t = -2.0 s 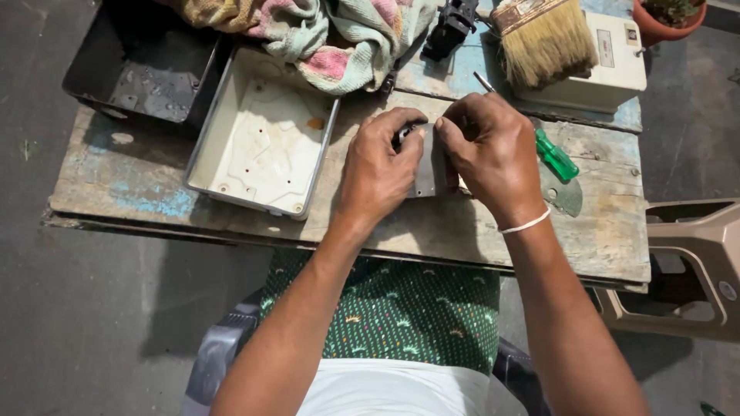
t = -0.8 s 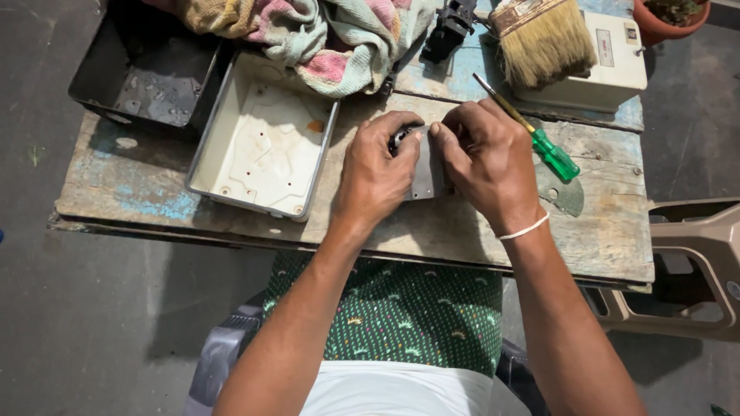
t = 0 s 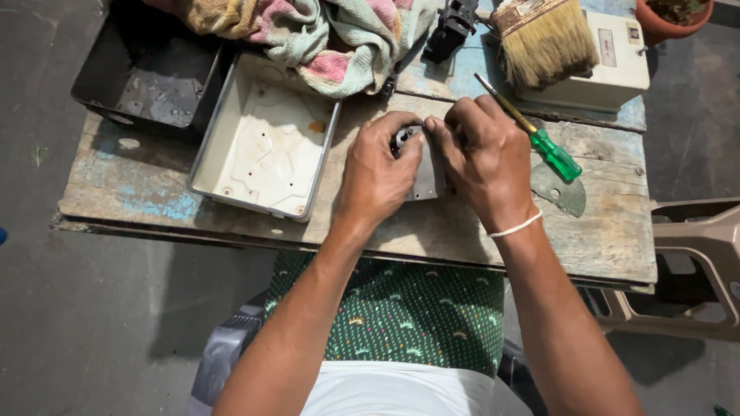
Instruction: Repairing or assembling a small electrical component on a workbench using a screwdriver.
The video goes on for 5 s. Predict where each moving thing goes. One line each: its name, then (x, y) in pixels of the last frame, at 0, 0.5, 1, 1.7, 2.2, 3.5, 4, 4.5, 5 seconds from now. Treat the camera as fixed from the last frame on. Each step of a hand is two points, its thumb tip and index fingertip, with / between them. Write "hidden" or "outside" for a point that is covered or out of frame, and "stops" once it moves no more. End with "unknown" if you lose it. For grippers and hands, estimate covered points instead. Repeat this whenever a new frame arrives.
left hand: (419, 136)/(416, 119) (418, 135)/(417, 119) (420, 137)/(418, 118) (416, 136)/(414, 118) (419, 141)/(415, 123) (439, 158)/(421, 95) (437, 162)/(426, 117) stops
right hand: (428, 120)/(453, 128) (430, 118)/(458, 127) (427, 117)/(454, 129) (435, 122)/(453, 125) (437, 129)/(452, 129) (455, 152)/(463, 142) (455, 159)/(469, 158) stops

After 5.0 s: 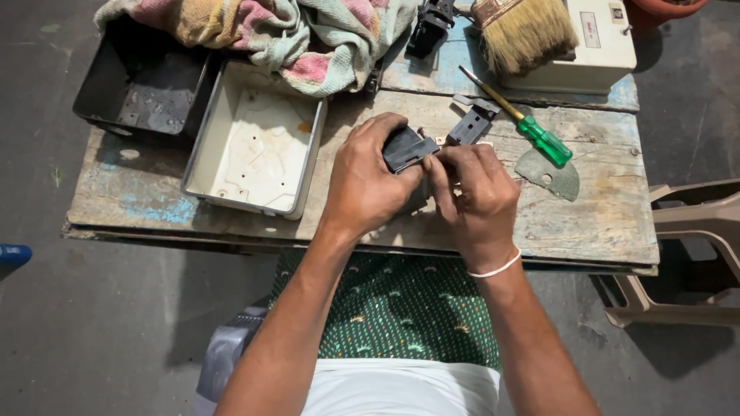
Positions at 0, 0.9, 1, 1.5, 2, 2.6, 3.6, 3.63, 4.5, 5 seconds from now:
grey and black contactor housing: (409, 155) (408, 152) (409, 152) (406, 152) (402, 150) (405, 150) (400, 146) stops
left hand: (416, 163)/(401, 120) (416, 161)/(399, 114) (416, 163)/(401, 115) (421, 164)/(399, 115) (419, 162)/(397, 113) (417, 160)/(398, 114) (411, 159)/(393, 112) stops
right hand: (430, 158)/(441, 153) (429, 152)/(440, 154) (428, 151)/(440, 156) (427, 152)/(439, 151) (423, 155)/(433, 140) (424, 143)/(436, 142) (421, 140)/(433, 134) (421, 142)/(432, 133) (416, 137)/(431, 125) (420, 133)/(431, 128)

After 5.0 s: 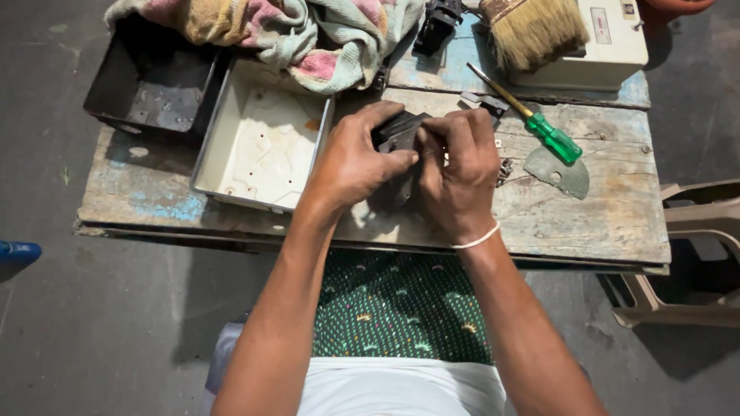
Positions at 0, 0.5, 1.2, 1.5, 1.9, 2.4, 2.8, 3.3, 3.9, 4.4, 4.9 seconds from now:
grey and black contactor housing: (399, 141) (398, 140) (398, 139) (395, 137) (394, 138) (391, 138) (397, 139) (377, 97) (375, 113) (374, 119) (396, 133)
small dark plastic part with holes: (487, 105) (487, 105) (487, 105) (487, 105) (487, 105) (487, 105) (487, 105) (512, 107) (490, 111) (465, 115) (465, 115)
left hand: (412, 156)/(396, 106) (412, 159)/(399, 110) (409, 156)/(398, 110) (408, 156)/(397, 110) (408, 156)/(400, 110) (407, 155)/(395, 109) (396, 133)/(377, 101) (367, 87)/(342, 49) (368, 102)/(337, 69) (367, 110)/(339, 78) (385, 121)/(363, 100)
right hand: (423, 131)/(434, 125) (419, 122)/(437, 127) (424, 127)/(434, 125) (418, 124)/(431, 123) (417, 126)/(429, 122) (417, 118)/(434, 124) (481, 113)/(506, 90) (477, 127)/(524, 77) (429, 149)/(424, 124) (429, 139)/(424, 136) (420, 140)/(432, 130)

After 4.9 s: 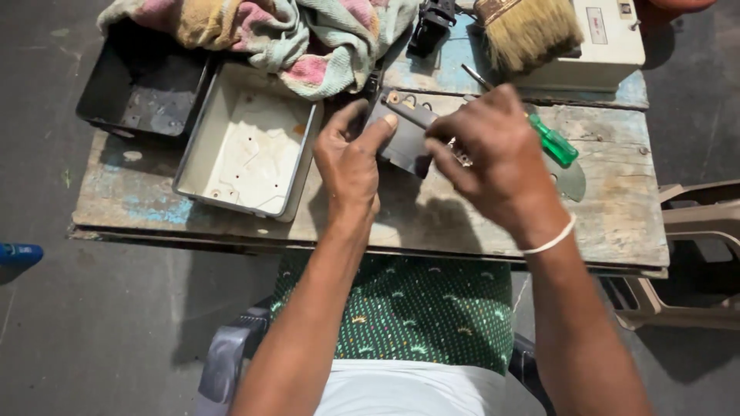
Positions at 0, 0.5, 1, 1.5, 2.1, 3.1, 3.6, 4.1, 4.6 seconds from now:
grey and black contactor housing: (402, 134) (413, 134) (409, 130) (412, 130) (408, 130) (414, 129) (416, 128) (421, 127) (421, 125)
small dark screw: hidden hidden hidden (439, 141) (423, 144) (434, 157) (434, 155) hidden hidden
left hand: (392, 122)/(369, 100) (401, 123)/(380, 106) (394, 113)/(377, 100) (399, 114)/(381, 99) (401, 115)/(383, 100) (403, 115)/(384, 99) (404, 114)/(384, 98) (410, 112)/(385, 95) (412, 111)/(389, 94)
right hand: (427, 141)/(439, 132) (444, 132)/(445, 124) (481, 130)/(478, 125) (451, 146)/(441, 141) (430, 145)/(427, 139) (439, 158)/(439, 154) (438, 156)/(440, 151) (442, 157)/(444, 155) (436, 153)/(455, 158)

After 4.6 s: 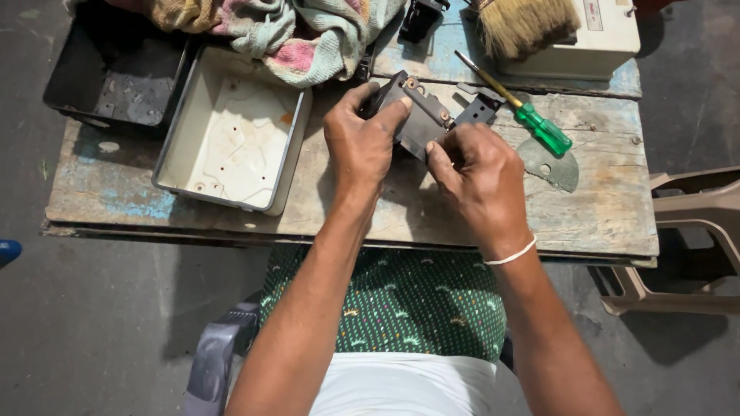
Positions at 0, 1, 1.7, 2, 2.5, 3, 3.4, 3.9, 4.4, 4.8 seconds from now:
grey and black contactor housing: (415, 117) (411, 103) (406, 99) (407, 98) (406, 99) (415, 102) stops
left hand: (405, 102)/(381, 83) (407, 99)/(380, 68) (417, 112)/(384, 63) (418, 114)/(386, 65) (420, 115)/(392, 66) (428, 121)/(404, 64) stops
right hand: (430, 147)/(450, 151) (435, 135)/(436, 123) (429, 132)/(431, 118) (432, 133)/(431, 118) (435, 140)/(428, 127) (441, 151)/(432, 134) (440, 154)/(431, 138) (438, 153)/(437, 135) (441, 153)/(433, 135) (441, 157)/(441, 142)

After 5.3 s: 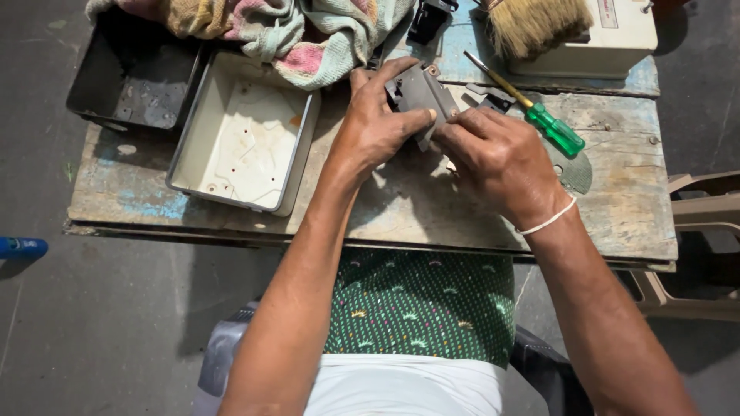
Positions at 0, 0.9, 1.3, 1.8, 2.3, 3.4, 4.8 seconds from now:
grey and black contactor housing: (421, 98) (421, 97) (422, 96) (420, 95) (420, 94) (420, 94) (414, 80)
left hand: (430, 119)/(414, 60) (430, 116)/(413, 57) (430, 118)/(416, 57) (430, 118)/(416, 61) (432, 118)/(418, 58) (429, 113)/(413, 62) (411, 127)/(424, 103)
right hand: (444, 150)/(441, 132) (441, 147)/(436, 128) (442, 145)/(439, 125) (434, 141)/(437, 126) (433, 138)/(444, 131) (433, 134)/(449, 129) (423, 124)/(428, 110)

